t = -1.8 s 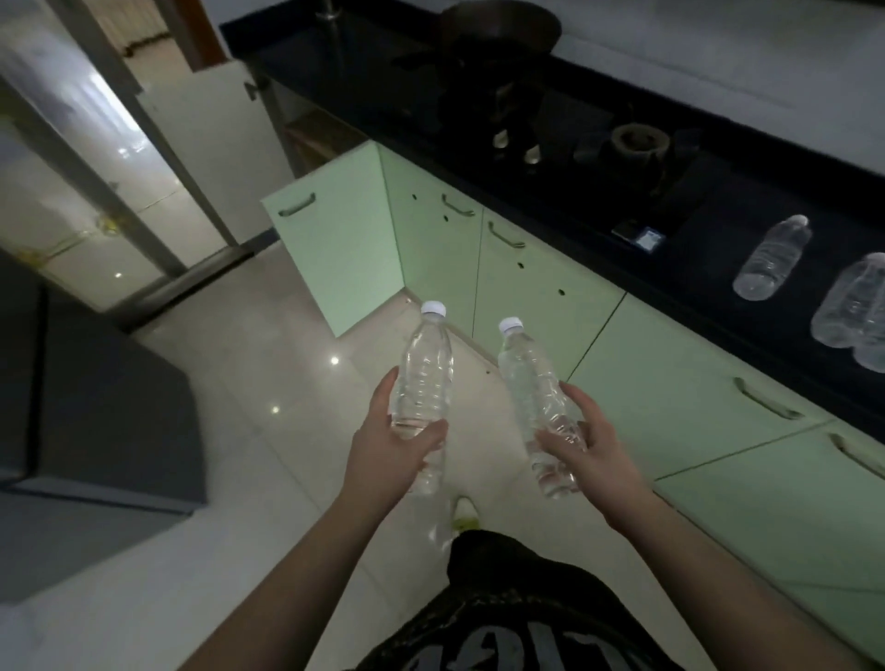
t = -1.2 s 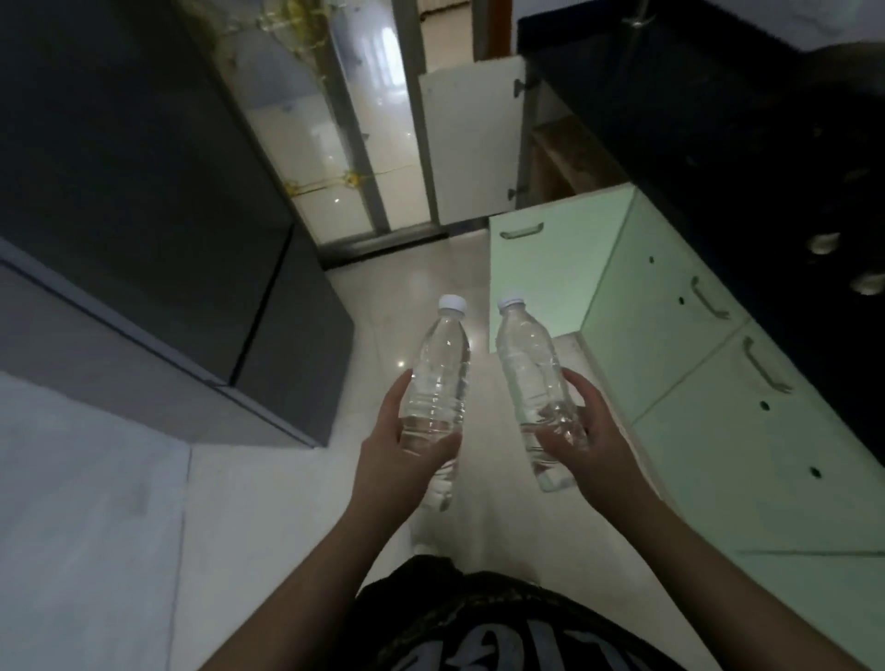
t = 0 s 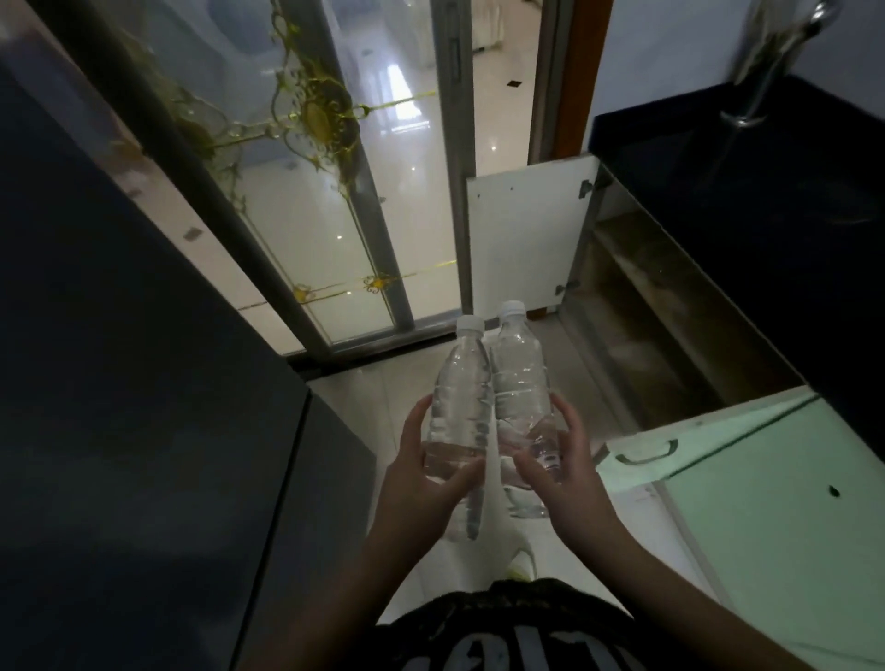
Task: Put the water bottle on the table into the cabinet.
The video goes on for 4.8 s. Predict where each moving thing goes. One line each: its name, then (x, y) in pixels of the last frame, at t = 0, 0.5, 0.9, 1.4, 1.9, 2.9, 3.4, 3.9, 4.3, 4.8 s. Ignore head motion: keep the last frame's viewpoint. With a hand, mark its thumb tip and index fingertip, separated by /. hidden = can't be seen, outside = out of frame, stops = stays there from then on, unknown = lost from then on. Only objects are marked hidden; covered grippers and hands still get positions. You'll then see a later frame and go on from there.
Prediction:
clear plastic water bottle: (460, 419) (470, 261) (487, 192) (562, 196) (598, 205) (651, 270) (660, 278) (657, 277) (664, 276) (673, 275)
clear plastic water bottle: (524, 408) (519, 267) (524, 208) (585, 209) (614, 231) (657, 294) (665, 302) (672, 296) (677, 292) (687, 293)
left hand: (492, 463)/(441, 391) (491, 294)/(456, 255) (498, 222)/(489, 189) (556, 224)/(571, 195) (582, 237)/(604, 205) (638, 292)/(651, 268) (647, 296)/(649, 280) (627, 302)/(649, 277) (641, 290)/(650, 281) (657, 286)/(658, 282)
right hand: (509, 451)/(546, 391) (510, 304)/(538, 260) (510, 238)/(541, 213) (559, 228)/(600, 223) (587, 247)/(624, 246) (635, 303)/(671, 307) (638, 313)/(667, 321) (640, 310)/(670, 318) (649, 301)/(675, 311) (667, 302)/(696, 311)

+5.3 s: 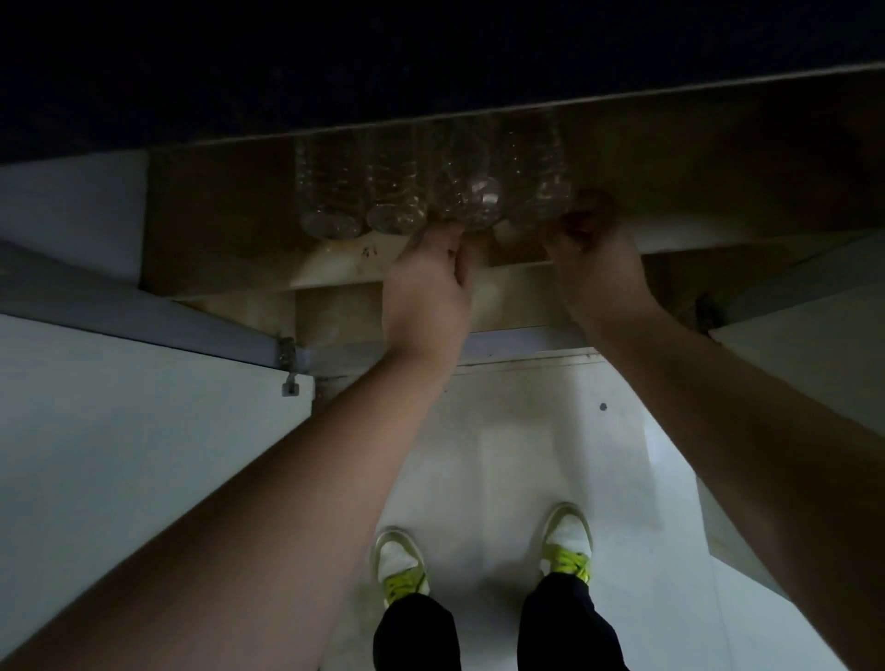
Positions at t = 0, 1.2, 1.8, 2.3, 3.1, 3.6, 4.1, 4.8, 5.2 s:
left hand: (463, 244)/(463, 229) (536, 519)/(523, 389) unknown
right hand: (544, 225)/(557, 201) (716, 508)/(722, 392) unknown

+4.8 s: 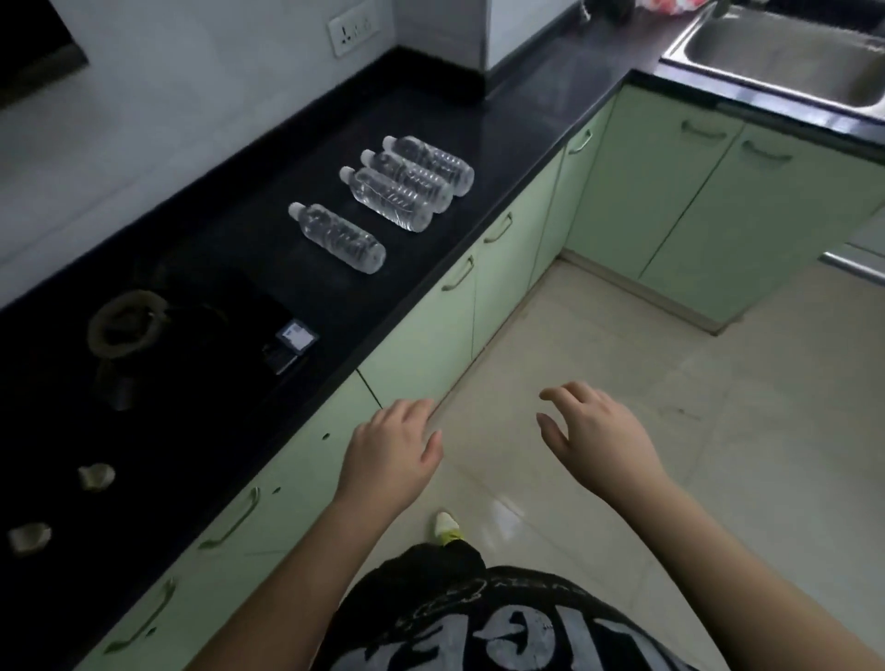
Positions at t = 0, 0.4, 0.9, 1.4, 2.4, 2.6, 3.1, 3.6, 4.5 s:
clear plastic water bottle: (339, 238) (339, 238) (339, 238) (324, 224) (356, 252) (370, 265) (375, 269) (473, 309) outside
clear plastic water bottle: (431, 163) (431, 163) (431, 163) (418, 156) (452, 183) (466, 186) (486, 188) (536, 226) (617, 515)
left hand: (438, 427)/(431, 390) (409, 299)/(403, 289) (395, 227)/(383, 216) (370, 229)/(347, 212) (392, 247)/(350, 223) (405, 257)/(352, 238) (414, 261)/(363, 247) (505, 287)/(452, 287) outside
right hand: (541, 417)/(547, 399) (497, 291)/(501, 281) (485, 196)/(483, 191) (418, 150)/(411, 142) (463, 186)/(443, 157) (483, 196)/(466, 160) (510, 199)/(490, 155) (564, 223)/(536, 197) (699, 525)/(648, 524)

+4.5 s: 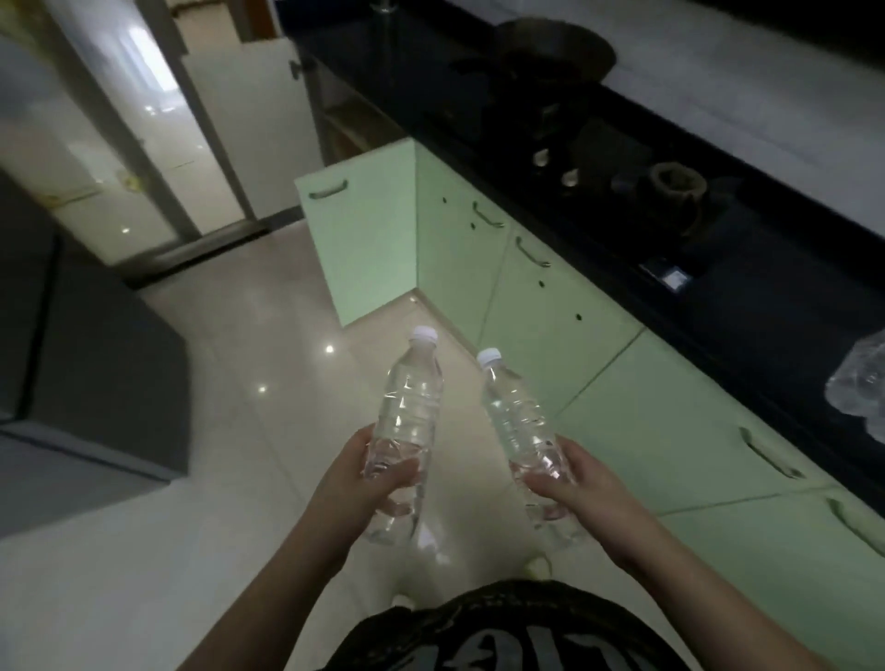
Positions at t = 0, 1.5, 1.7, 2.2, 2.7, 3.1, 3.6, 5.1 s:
clear plastic water bottle: (407, 429) (140, 204) (82, 172) (93, 119) (160, 47) (190, 41) (202, 29) (337, 115)
clear plastic water bottle: (528, 443) (224, 167) (177, 140) (163, 94) (208, 37) (224, 41) (226, 37) (372, 146)
left hand: (423, 465)/(409, 437) (170, 224)/(156, 234) (112, 197)/(100, 198) (107, 137)/(106, 139) (168, 68)/(166, 62) (191, 60)/(199, 60) (200, 50)/(206, 45) (332, 129)/(341, 123)
right hand: (527, 476)/(526, 448) (237, 212)/(240, 196) (199, 187)/(196, 167) (171, 134)/(187, 121) (209, 74)/(225, 59) (219, 70)/(239, 67) (219, 63)/(239, 60) (360, 165)/(382, 159)

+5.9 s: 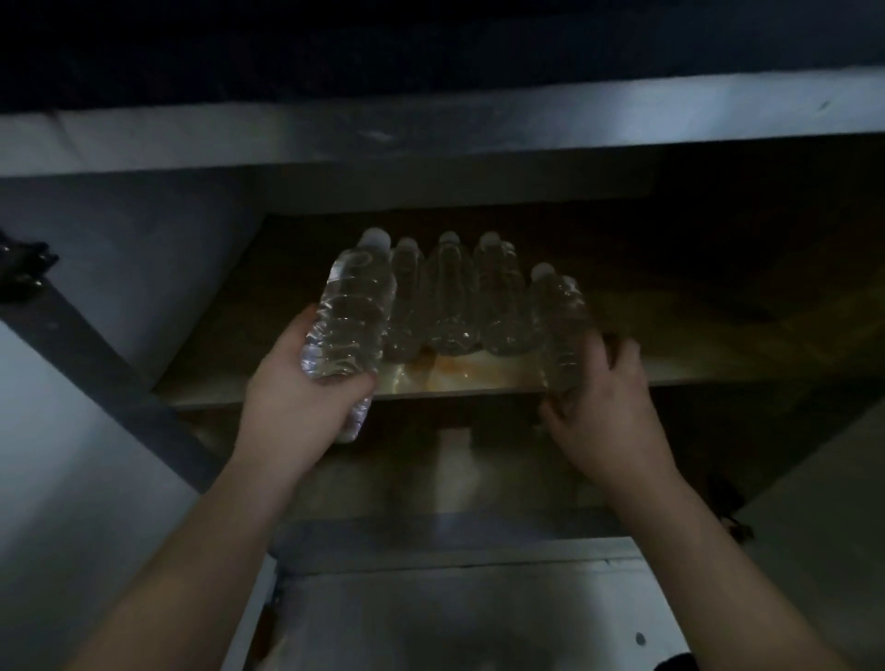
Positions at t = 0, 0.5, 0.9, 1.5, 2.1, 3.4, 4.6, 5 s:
clear plastic water bottle: (350, 325) (368, 283) (363, 264) (366, 266) (347, 282) hidden hidden hidden
clear plastic water bottle: (563, 329) (559, 328) (555, 314) (552, 295) (563, 295) hidden hidden hidden
left hand: (376, 370)/(350, 307) (383, 325)/(346, 282) (392, 298)/(359, 255) (385, 323)/(365, 276) (380, 363)/(365, 301) unknown
right hand: (541, 402)/(580, 328) (540, 391)/(582, 331) (542, 374)/(576, 321) (559, 369)/(572, 322) (573, 433)/(590, 361) unknown

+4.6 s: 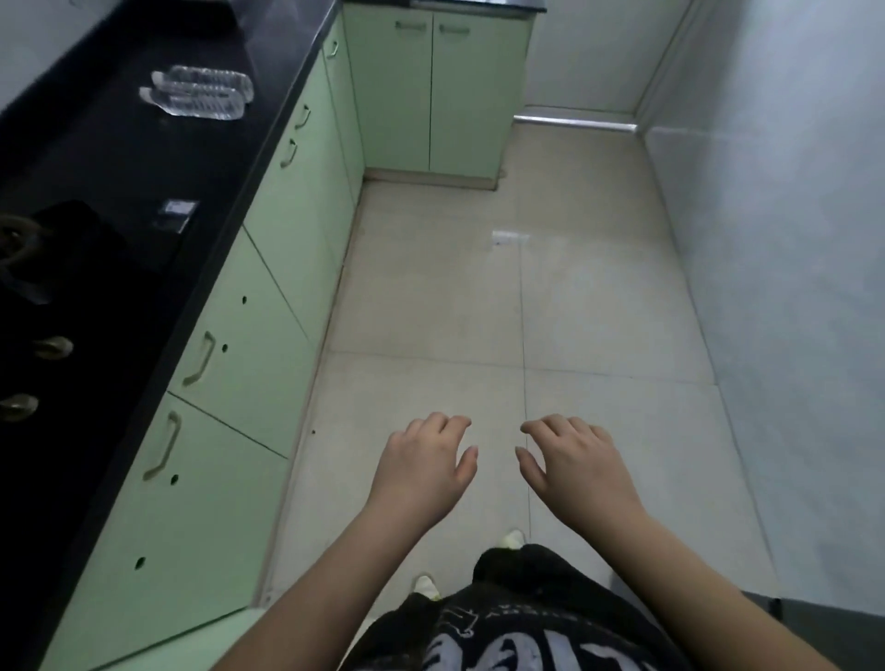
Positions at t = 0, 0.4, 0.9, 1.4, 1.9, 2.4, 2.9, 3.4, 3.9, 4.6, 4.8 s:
clear plastic water bottle: (195, 101) (195, 101) (195, 101) (195, 101) (195, 101) (195, 101) (195, 101) (186, 101) (185, 105) (249, 97) (271, 67)
clear plastic water bottle: (206, 82) (206, 82) (206, 82) (206, 82) (206, 82) (206, 82) (203, 79) (204, 93) (223, 90) (296, 77) (303, 50)
left hand: (473, 442)/(466, 414) (471, 303)/(464, 291) (397, 195)/(385, 191) (279, 104)/(271, 113) (240, 91)/(233, 99) (246, 99)/(210, 92) (224, 122)/(192, 105) (203, 88)/(164, 85) (215, 112)/(169, 82) (261, 82)/(217, 72) (281, 50)/(242, 48)
right hand: (525, 451)/(533, 444) (538, 304)/(541, 292) (464, 185)/(466, 172) (343, 91)/(345, 86) (281, 65)/(279, 64) (231, 58)/(218, 57) (232, 81)/(206, 64) (209, 85)/(190, 66) (245, 95)/(220, 67) (299, 58)/(287, 61) (310, 27)/(299, 40)

